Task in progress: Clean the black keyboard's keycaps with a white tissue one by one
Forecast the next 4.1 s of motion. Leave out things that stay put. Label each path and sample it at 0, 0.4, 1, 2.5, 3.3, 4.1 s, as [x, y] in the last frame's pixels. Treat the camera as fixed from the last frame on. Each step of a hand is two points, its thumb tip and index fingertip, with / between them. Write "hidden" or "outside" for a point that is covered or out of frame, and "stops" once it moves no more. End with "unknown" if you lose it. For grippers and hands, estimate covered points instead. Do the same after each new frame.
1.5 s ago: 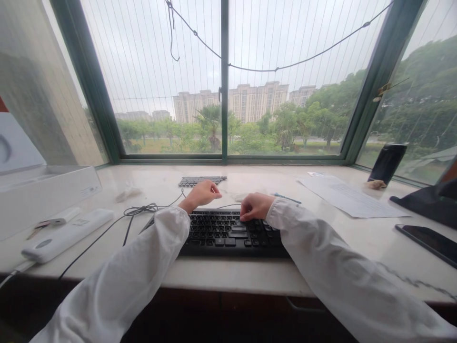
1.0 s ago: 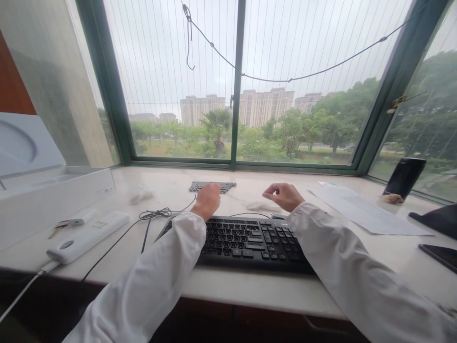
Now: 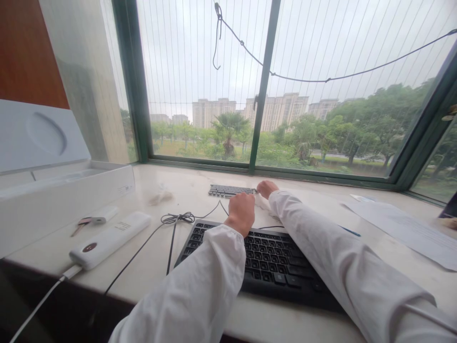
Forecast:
white tissue: [264, 207] [264, 207] [264, 207] [279, 201] [284, 215] [289, 206]
black keycap: [256, 191] [256, 191] [259, 184] hidden hidden [295, 207]
left hand: [252, 208]/[249, 206] [253, 207]/[249, 206] [256, 205]/[252, 201] [291, 208]/[283, 196] [298, 217]/[290, 204] [293, 214]/[290, 194]
right hand: [261, 191]/[260, 192] [258, 192]/[260, 192] [263, 187]/[262, 189] [291, 203]/[285, 204] [295, 215]/[285, 204] [293, 195]/[286, 197]

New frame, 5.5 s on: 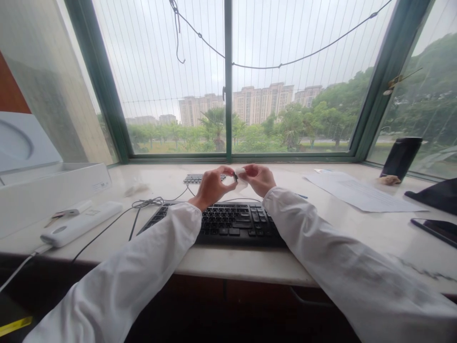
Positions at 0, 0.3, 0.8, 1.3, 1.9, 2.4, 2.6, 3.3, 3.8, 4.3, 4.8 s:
white tissue: [242, 179] [244, 172] [239, 177] [246, 170] [256, 195] stops
black keycap: [236, 177] [234, 173] [234, 173] [230, 167] [233, 180] [238, 188] [240, 197] [241, 208] stops
left hand: [236, 183]/[234, 172] [236, 179]/[232, 169] [239, 177]/[235, 173] [234, 169]/[227, 167] [235, 185]/[233, 177] [242, 188]/[237, 187] [242, 196]/[238, 199] [241, 207]/[239, 206] [241, 208]/[238, 208] [241, 209]/[237, 209] [244, 208]/[240, 206]
right hand: [236, 174]/[241, 171] [243, 166]/[246, 166] [237, 175]/[240, 171] [247, 162]/[250, 161] [241, 179]/[244, 182] [239, 191]/[239, 189] [242, 200]/[241, 199] [244, 210]/[241, 207] stops

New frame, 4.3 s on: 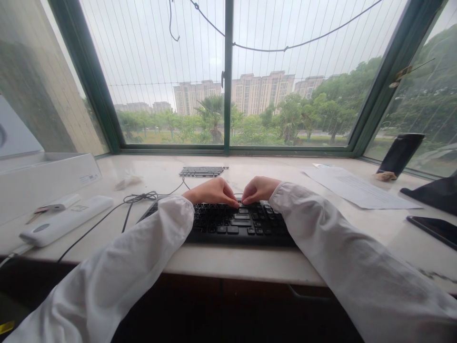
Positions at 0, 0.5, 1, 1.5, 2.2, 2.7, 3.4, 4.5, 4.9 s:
left hand: [239, 206]/[235, 205] [242, 204]/[237, 202] [244, 206]/[237, 204] [243, 205]/[237, 205] [244, 207]/[237, 207] [220, 185]/[216, 184] [213, 184]/[213, 186] [226, 168]/[229, 162] [227, 171]/[228, 166]
right hand: [243, 206]/[242, 202] [242, 207]/[242, 203] [242, 206]/[242, 202] [241, 206]/[244, 205] [242, 210]/[245, 206] [250, 175]/[254, 178] [229, 169]/[229, 165] [227, 164]/[229, 171] [253, 188]/[256, 187]

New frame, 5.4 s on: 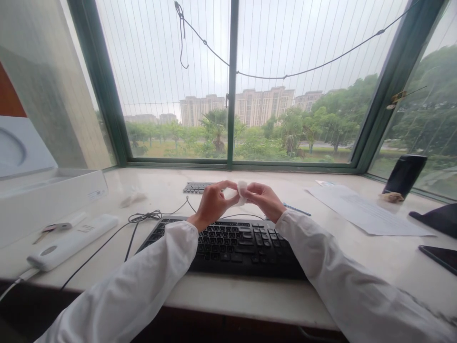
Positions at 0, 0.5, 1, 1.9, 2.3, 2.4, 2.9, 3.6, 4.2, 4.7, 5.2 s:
white tissue: [242, 192] [242, 199] [240, 200] [241, 199] [240, 198] [241, 198] [251, 191] [257, 213] [257, 213] [257, 213] hidden
black keycap: [239, 193] [238, 192] [237, 192] hidden hidden hidden [242, 193] [240, 199] [240, 200] [246, 203] [245, 220]
left hand: [240, 195]/[239, 189] [243, 197]/[241, 184] [242, 198]/[238, 187] [242, 195]/[241, 190] [242, 194]/[241, 190] [242, 195]/[241, 190] [242, 194]/[241, 189] [240, 199]/[242, 194] [246, 203]/[239, 199] [247, 206]/[245, 206] [245, 221]/[245, 220]
right hand: [242, 192]/[245, 194] [241, 191]/[240, 194] [239, 193]/[240, 192] [242, 191]/[239, 193] [242, 189]/[238, 191] [242, 190]/[239, 192] [252, 183]/[253, 187] [245, 196]/[244, 193] [244, 201]/[241, 198] [245, 206]/[245, 207] [245, 221]/[247, 220]

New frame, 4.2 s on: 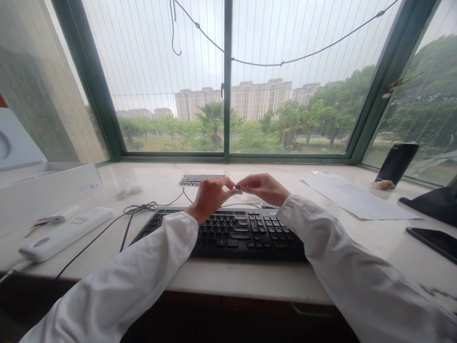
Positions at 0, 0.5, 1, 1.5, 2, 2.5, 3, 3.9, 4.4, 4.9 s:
black keycap: [235, 188] [241, 191] [241, 208] [243, 210] stops
left hand: [242, 192]/[234, 188] [243, 194]/[241, 194] [241, 209]/[241, 208] [243, 212]/[243, 210] [242, 211]/[243, 211] [242, 212]/[241, 212] [243, 210]/[240, 211] [242, 210]/[243, 211] stops
right hand: [240, 189]/[237, 187] [241, 194]/[241, 196] [241, 210]/[243, 209] [241, 210]/[243, 207] [245, 213]/[243, 209] stops

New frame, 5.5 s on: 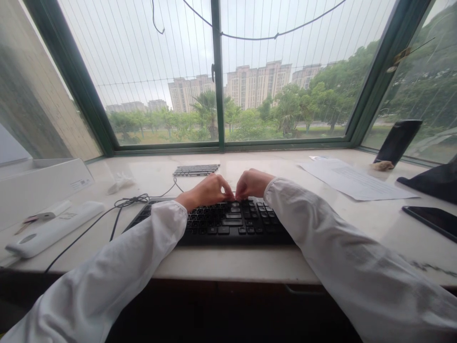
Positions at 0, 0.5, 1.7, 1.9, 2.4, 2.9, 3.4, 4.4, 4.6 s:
white tissue: hidden hidden [225, 182] [225, 182] [225, 182] [225, 182] [225, 182] [232, 170] [222, 178]
black keycap: hidden hidden hidden hidden hidden [220, 160] [214, 168] [222, 168] [216, 171]
left hand: [233, 198]/[235, 199] [233, 194]/[234, 195] [201, 181]/[201, 181] [198, 181]/[198, 180] [195, 180]/[200, 180] unknown
right hand: [239, 200]/[236, 199] [241, 195]/[238, 195] [240, 171]/[241, 173] [244, 162]/[245, 164] [224, 165]/[224, 163] [218, 161]/[220, 162] [211, 169]/[214, 175] [233, 160]/[237, 163] [224, 168]/[228, 170]

